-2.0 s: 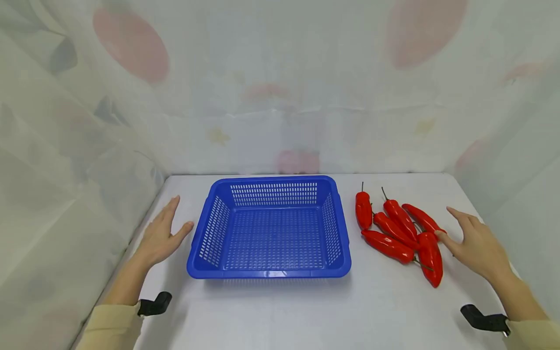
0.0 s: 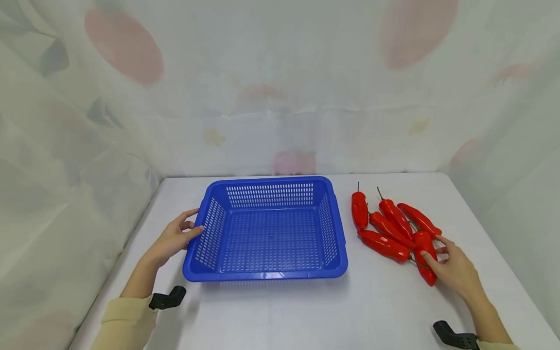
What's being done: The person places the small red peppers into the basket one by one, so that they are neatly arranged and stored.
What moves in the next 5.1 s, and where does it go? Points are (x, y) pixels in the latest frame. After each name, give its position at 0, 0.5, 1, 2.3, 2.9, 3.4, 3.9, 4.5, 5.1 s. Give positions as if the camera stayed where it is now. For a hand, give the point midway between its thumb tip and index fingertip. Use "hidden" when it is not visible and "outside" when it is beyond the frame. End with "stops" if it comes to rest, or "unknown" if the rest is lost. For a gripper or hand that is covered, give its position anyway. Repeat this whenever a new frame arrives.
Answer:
small red pepper: (424, 256) (424, 256) (430, 256) (415, 227) (401, 216) (385, 206) (366, 199) (338, 195) (314, 195)
right hand: (426, 248) (422, 248) (426, 250) (413, 222) (398, 210) (382, 201) (363, 193) (334, 186) (308, 189)

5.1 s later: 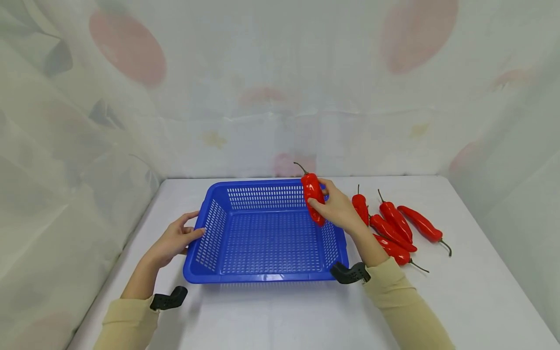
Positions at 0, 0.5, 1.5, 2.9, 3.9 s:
small red pepper: (314, 197) (295, 204) (271, 221) (243, 234) (231, 244)
right hand: (308, 191) (289, 196) (261, 209) (236, 222) (226, 231)

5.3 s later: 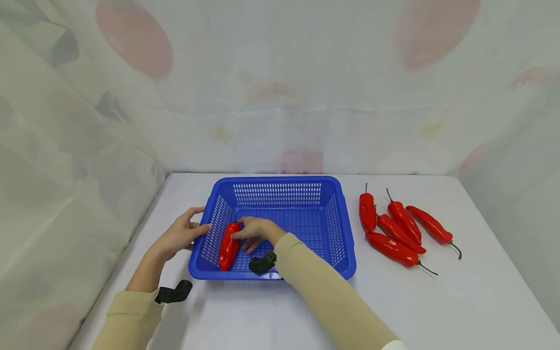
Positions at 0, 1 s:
right hand: (227, 231) (232, 218)

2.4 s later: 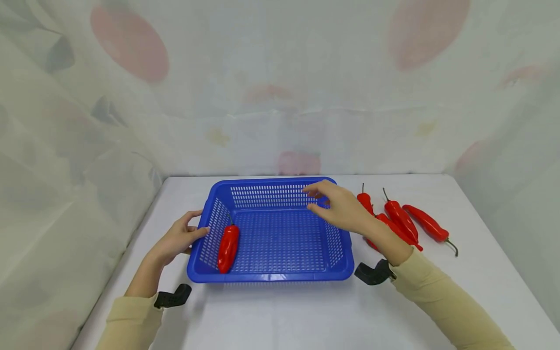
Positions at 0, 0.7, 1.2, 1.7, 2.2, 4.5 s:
small red pepper: (374, 244) (374, 244) (374, 244) (387, 247) (387, 248) (395, 251)
right hand: (300, 201) (354, 210) (370, 226) (378, 238) (383, 246) (410, 252)

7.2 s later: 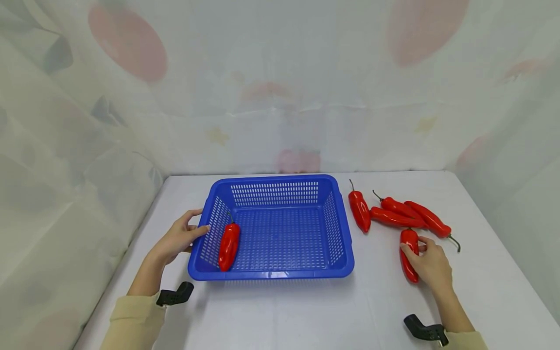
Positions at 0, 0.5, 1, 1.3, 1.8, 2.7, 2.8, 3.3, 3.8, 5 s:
small red pepper: (409, 256) (414, 257) (428, 257) (433, 256) (424, 243) (394, 220) (391, 218) (378, 208) (360, 200) (314, 201)
right hand: (407, 245) (412, 245) (428, 245) (433, 245) (423, 233) (391, 208) (389, 206) (377, 195) (358, 186) (309, 185)

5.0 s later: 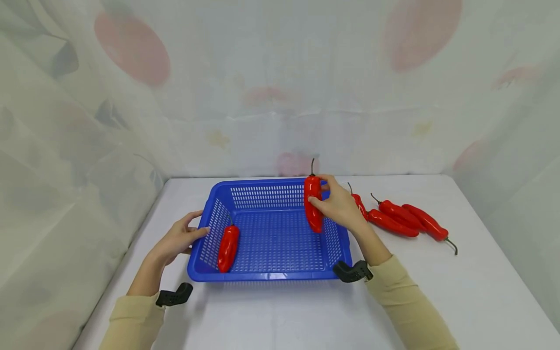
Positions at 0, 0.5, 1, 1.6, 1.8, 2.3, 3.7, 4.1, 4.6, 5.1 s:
small red pepper: (313, 203) (295, 207) (278, 214) (262, 221) (259, 223) (254, 230) (246, 247) stops
right hand: (308, 188) (289, 193) (271, 200) (255, 208) (252, 209) (247, 217) (240, 234) stops

